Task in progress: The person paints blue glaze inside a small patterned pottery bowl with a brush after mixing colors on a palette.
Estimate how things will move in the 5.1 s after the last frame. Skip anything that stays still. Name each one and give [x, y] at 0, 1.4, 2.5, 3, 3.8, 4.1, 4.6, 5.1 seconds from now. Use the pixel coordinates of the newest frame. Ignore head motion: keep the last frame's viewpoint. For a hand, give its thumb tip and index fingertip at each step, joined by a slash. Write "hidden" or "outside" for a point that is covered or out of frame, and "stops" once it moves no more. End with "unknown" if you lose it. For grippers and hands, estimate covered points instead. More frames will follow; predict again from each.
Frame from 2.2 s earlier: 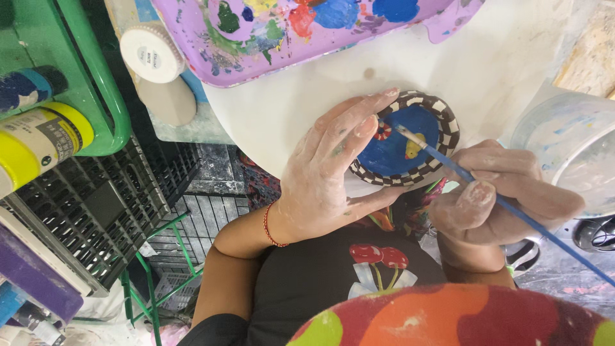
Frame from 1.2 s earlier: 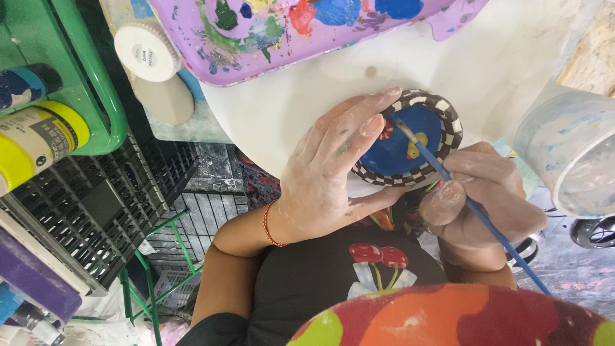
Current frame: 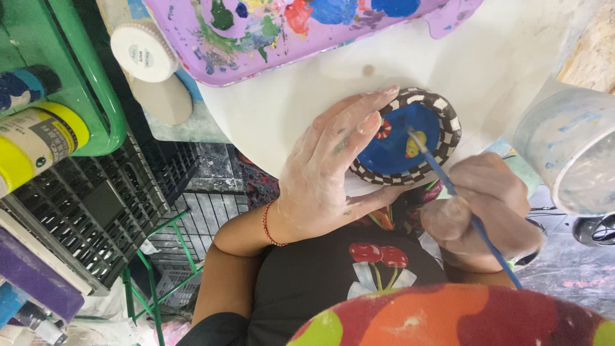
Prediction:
blue paintbrush: [465, 208] [510, 183] [502, 191] [465, 229] [459, 230] [461, 230] [550, 132] [569, 25]
small checkered pottery bowl with blue interior: [404, 136] [399, 140] [382, 149] [382, 148] [399, 148] [400, 147] [380, 133] [374, 132]
left hand: [400, 184]/[378, 107] [393, 192]/[378, 120] [370, 197]/[374, 117] [376, 193]/[370, 120] [394, 194]/[398, 120] [395, 193]/[393, 120] [400, 170]/[358, 102] [382, 177]/[345, 109]
right hand: [452, 196]/[489, 197] [528, 175]/[533, 164] [492, 176]/[519, 166] [439, 196]/[460, 205] [437, 199]/[449, 208] [437, 219]/[452, 205] [594, 142]/[572, 131] [569, 17]/[563, 19]

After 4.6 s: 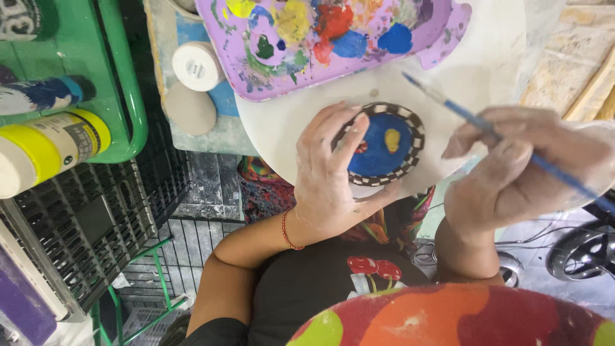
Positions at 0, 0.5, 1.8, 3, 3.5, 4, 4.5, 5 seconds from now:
blue paintbrush: [509, 142] [513, 66] [509, 90] [408, 218] [435, 231] [457, 230] [470, 233] [468, 222]
left hand: [394, 179]/[365, 116] [380, 185]/[355, 120] [384, 186]/[356, 160] [381, 182]/[347, 154] [380, 185]/[347, 163] stops
right hand: [539, 147]/[525, 143] [512, 60]/[509, 63] [526, 91]/[527, 83] [404, 228]/[422, 214] [412, 203]/[434, 214] [442, 214]/[452, 205] [457, 218]/[479, 203] [468, 209]/[468, 199]

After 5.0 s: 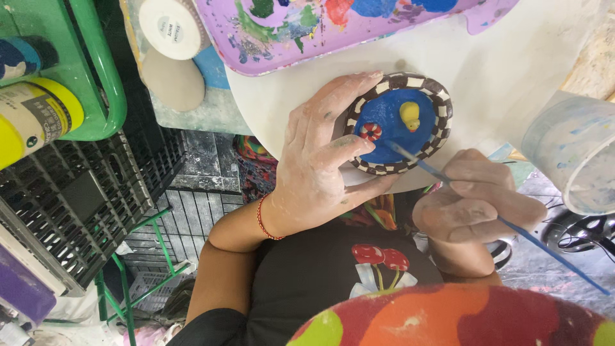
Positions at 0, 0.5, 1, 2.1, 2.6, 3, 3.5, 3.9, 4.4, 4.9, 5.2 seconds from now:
blue paintbrush: [495, 217] [465, 220] [443, 209] [448, 212] [497, 209] [498, 218] [440, 219] [466, 226] [433, 218] [426, 218] [447, 218]
right hand: [497, 204]/[497, 190] [470, 203]/[480, 199] [436, 202]/[443, 188] [440, 208]/[451, 189] [487, 203]/[490, 180] [488, 206]/[491, 195] [421, 190]/[426, 188] [479, 227]/[473, 213] [413, 193]/[439, 206] [410, 210]/[421, 200] [425, 201]/[429, 199]

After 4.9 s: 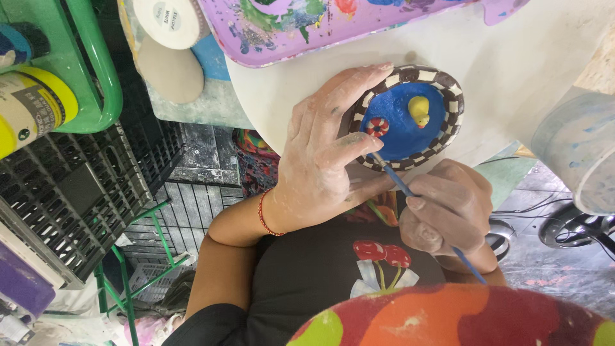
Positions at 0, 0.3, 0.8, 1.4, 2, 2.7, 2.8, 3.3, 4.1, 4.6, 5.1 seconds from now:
blue paintbrush: [429, 217] [451, 217] [463, 221] [474, 217] [502, 235] [504, 215] [503, 209] [588, 142] [559, 84] [568, 97] [568, 152]
small checkered pottery bowl with blue interior: [407, 118] [407, 118] [408, 118] [408, 119] [407, 120] [405, 122] [402, 122] [395, 123] stops
left hand: [401, 177]/[369, 151] [404, 174]/[370, 148] [405, 175]/[374, 149] [400, 172]/[372, 149] [398, 173]/[372, 147] [395, 177]/[374, 162] [397, 176]/[375, 157] [386, 179]/[389, 130] [378, 172]/[350, 152] [378, 175]/[353, 133] [385, 177]/[354, 140]
right hand: [413, 209]/[424, 198] [428, 199]/[432, 197] [420, 195]/[436, 192] [501, 212]/[490, 207] [516, 225]/[508, 205] [528, 214]/[517, 196] [512, 204]/[494, 187] outside/[600, 135] [525, 50]/[527, 52] [554, 69]/[533, 68] [564, 124]/[535, 116]

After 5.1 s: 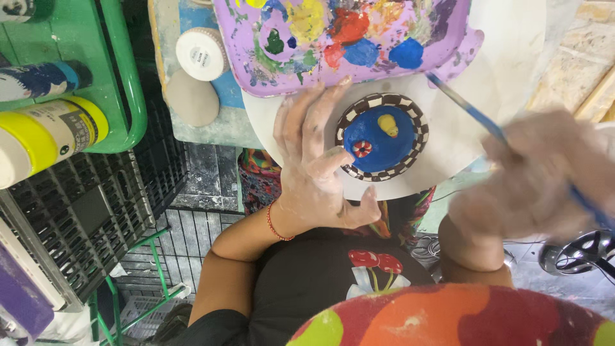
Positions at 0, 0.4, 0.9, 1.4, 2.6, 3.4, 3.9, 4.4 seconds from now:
blue paintbrush: [521, 154] outside [599, 225] [518, 149] [527, 98] [525, 94] [520, 119] [521, 104]
small checkered pottery bowl with blue interior: [382, 137] [368, 133] [374, 132] [393, 134] [389, 132] stops
left hand: [376, 182]/[348, 148] [367, 176]/[359, 152] [378, 167]/[350, 141] [403, 168]/[367, 143] [404, 170]/[369, 134] stops
right hand: [513, 131]/[494, 127] outside/[611, 184] outside/[598, 199] [493, 126]/[500, 108] [511, 77]/[515, 82] [526, 82]/[524, 82] [488, 96]/[505, 90] [502, 86]/[513, 86]

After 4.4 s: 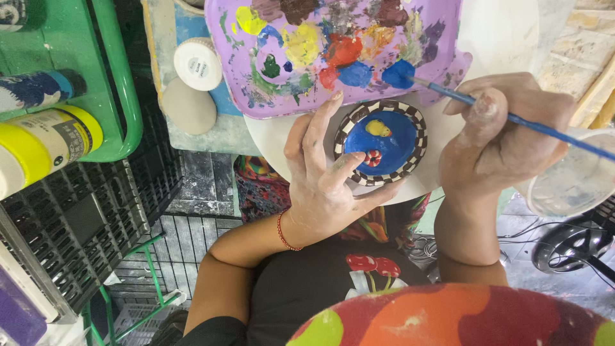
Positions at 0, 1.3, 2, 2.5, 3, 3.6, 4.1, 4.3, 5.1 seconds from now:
blue paintbrush: [511, 117] [511, 97] [507, 127] [513, 92] [517, 84] [513, 76] [513, 112] [510, 116] [454, 216]
left hand: [397, 176]/[361, 148] [397, 174]/[361, 146] [397, 174]/[361, 145] [398, 176]/[362, 147] [399, 176]/[364, 147] [400, 177]/[362, 148] [399, 176]/[368, 146] [402, 178]/[369, 151] [405, 182]/[365, 166]
right hand: [492, 101]/[503, 98] [524, 91]/[526, 79] [489, 116]/[507, 97] [525, 95]/[513, 82] [530, 92]/[516, 75] [529, 74]/[511, 69] [512, 107]/[519, 89] [508, 109]/[515, 91] [474, 250]/[480, 222]

